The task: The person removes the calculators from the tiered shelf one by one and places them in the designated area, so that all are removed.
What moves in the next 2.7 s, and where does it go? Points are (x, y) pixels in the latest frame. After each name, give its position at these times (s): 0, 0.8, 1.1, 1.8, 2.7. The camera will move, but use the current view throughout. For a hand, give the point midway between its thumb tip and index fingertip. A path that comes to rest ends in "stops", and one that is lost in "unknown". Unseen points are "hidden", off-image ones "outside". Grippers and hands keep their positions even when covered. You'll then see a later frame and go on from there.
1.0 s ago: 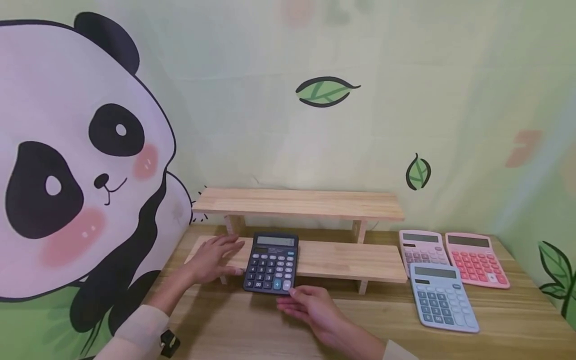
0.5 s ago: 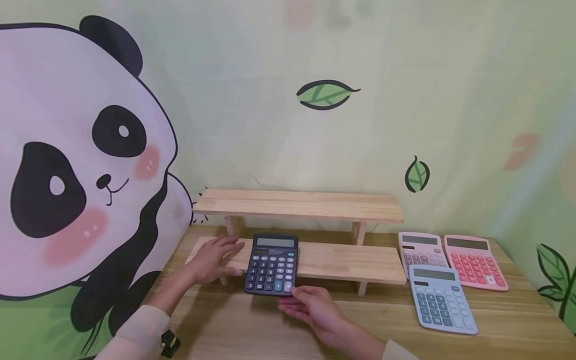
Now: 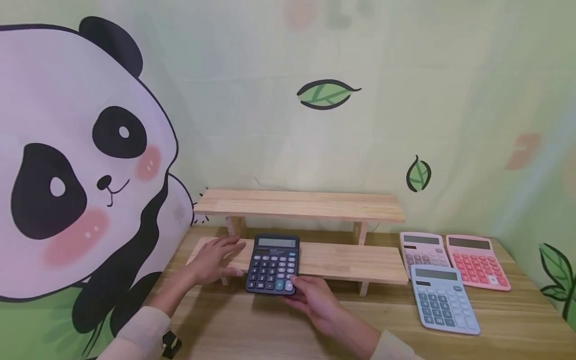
black calculator: (274, 265) (272, 267) (276, 269) (308, 257) (420, 246)
right hand: (286, 271) (285, 269) (289, 268) (323, 256) (429, 248)

